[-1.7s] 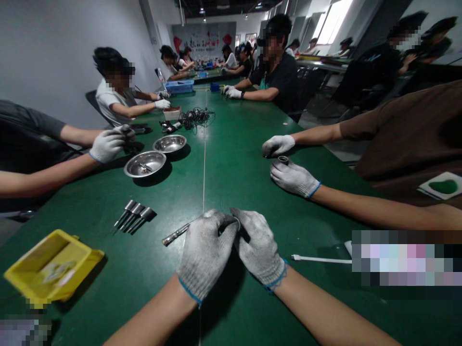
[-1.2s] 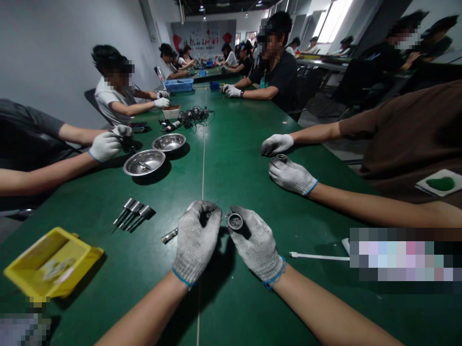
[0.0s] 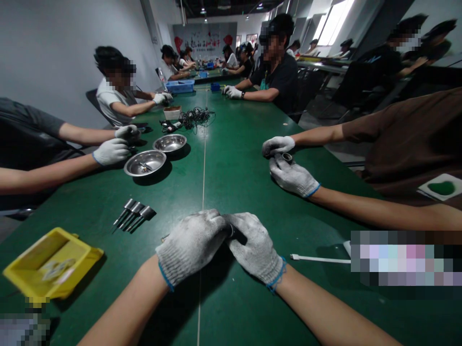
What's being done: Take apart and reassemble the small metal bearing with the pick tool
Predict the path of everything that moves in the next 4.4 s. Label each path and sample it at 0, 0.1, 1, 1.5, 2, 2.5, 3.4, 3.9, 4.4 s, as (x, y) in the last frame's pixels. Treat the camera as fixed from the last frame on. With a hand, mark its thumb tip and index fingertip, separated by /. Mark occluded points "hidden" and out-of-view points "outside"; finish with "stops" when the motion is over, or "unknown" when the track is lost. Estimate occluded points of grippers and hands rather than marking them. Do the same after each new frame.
small round metal bearing: (230, 231) (231, 231) (241, 236) stops
left hand: (222, 230)/(226, 234) (221, 229)/(225, 233) (226, 222)/(222, 230) (226, 222)/(222, 232) (223, 224)/(225, 226) (229, 226)/(226, 226) (231, 226)/(227, 226) (230, 223)/(227, 229) (226, 222)/(225, 226)

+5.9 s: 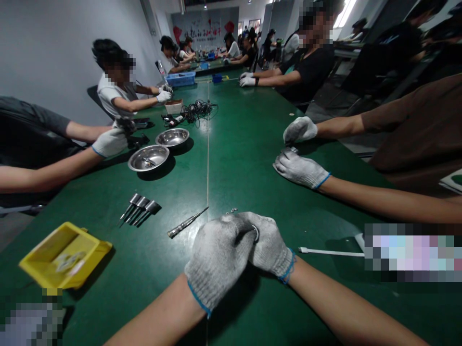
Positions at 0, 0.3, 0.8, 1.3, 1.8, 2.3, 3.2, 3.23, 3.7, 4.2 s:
small round metal bearing: (253, 234) (254, 234) (253, 235) (253, 238) (253, 232) (253, 230) (268, 230) (266, 229) (262, 215) (254, 219)
left hand: (250, 233)/(255, 236) (250, 237)/(253, 236) (247, 234)/(250, 237) (250, 237)/(254, 241) (250, 240)/(253, 242) (248, 246)/(254, 245) (224, 219)/(230, 216) (224, 219)/(229, 216) (225, 215)/(228, 218) (222, 214)/(227, 214)
right hand: (234, 235)/(230, 230) (234, 236)/(228, 225) (232, 237)/(227, 227) (233, 239)/(226, 229) (235, 234)/(230, 223) (235, 234)/(230, 222) (248, 219)/(247, 219) (248, 219)/(247, 219) (243, 207)/(247, 213) (236, 215)/(234, 217)

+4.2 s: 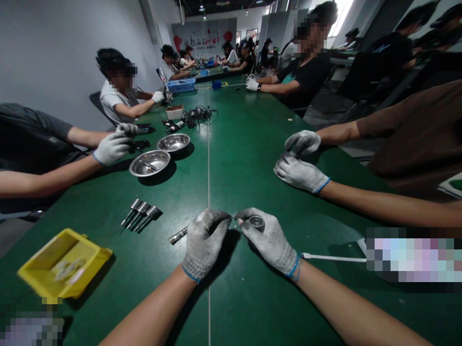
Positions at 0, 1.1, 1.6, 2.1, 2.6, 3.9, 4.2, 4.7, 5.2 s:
small round metal bearing: (256, 224) (255, 220) (256, 226) (255, 239) (254, 242) (254, 242) (255, 238) (264, 221) (259, 222)
left hand: (224, 219)/(229, 220) (233, 224)/(237, 224) (227, 223)/(233, 225) (243, 232)/(250, 234) (248, 241)/(255, 246) (241, 229)/(236, 237) (225, 219)/(232, 218) (231, 218)/(234, 219) (234, 219)/(235, 218)
right hand: (238, 220)/(236, 222) (235, 222)/(243, 232) (235, 227)/(239, 231) (238, 240)/(241, 242) (236, 245)/(243, 250) (235, 244)/(244, 248) (236, 236)/(241, 240) (243, 218)/(250, 226) (242, 221)/(241, 223)

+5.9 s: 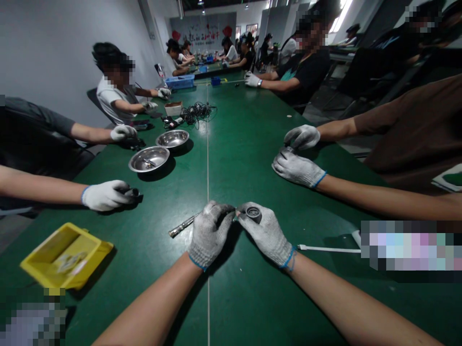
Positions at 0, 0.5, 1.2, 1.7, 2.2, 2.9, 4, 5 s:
small round metal bearing: (253, 213) (254, 212) (255, 214) (253, 219) (252, 220) (250, 228) (256, 228) (252, 232)
left hand: (230, 212)/(234, 211) (231, 214)/(236, 213) (233, 215)/(236, 214) (225, 210)/(229, 211) (244, 221)/(249, 222) (244, 228)/(252, 231) (247, 231)/(249, 235) (247, 233)/(250, 229)
right hand: (236, 214)/(235, 216) (238, 213)/(236, 215) (237, 214)/(237, 218) (233, 218)/(236, 220) (239, 223)/(237, 220) (235, 228)/(237, 231) (237, 220)/(235, 214) (231, 228)/(229, 220)

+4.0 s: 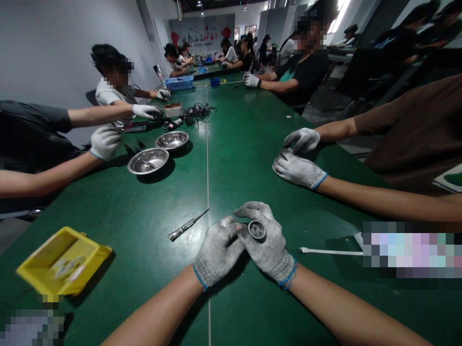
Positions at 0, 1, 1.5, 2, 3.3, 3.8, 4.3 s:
small round metal bearing: (257, 231) (253, 235) (254, 233) (250, 232) (243, 224) (244, 225) (251, 223)
left hand: (247, 234)/(250, 237) (248, 236)/(251, 231) (246, 237)/(251, 245) (240, 232)/(243, 234) (239, 227)/(237, 236) (240, 229)/(239, 238) (237, 229)/(244, 221)
right hand: (237, 223)/(236, 217) (232, 231)/(230, 223) (233, 229)/(232, 222) (232, 231)/(234, 215) (240, 228)/(236, 227) (240, 228)/(236, 227) (245, 223)/(244, 223)

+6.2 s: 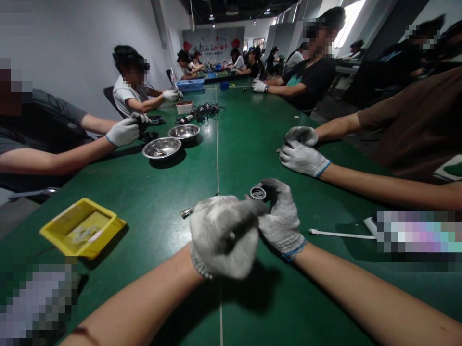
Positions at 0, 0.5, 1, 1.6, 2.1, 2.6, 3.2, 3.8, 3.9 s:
small round metal bearing: (258, 194) (259, 178) (254, 172) (252, 172) (249, 173) stops
metal pick tool: (190, 210) (190, 210) (190, 210) (190, 210) (190, 210) (190, 210) (215, 181) stops
right hand: (249, 198)/(262, 183) (251, 179)/(256, 173) (244, 171)/(250, 167) (244, 171)/(249, 167) (241, 173)/(246, 168) (242, 173)/(246, 168) (239, 172)/(245, 167) stops

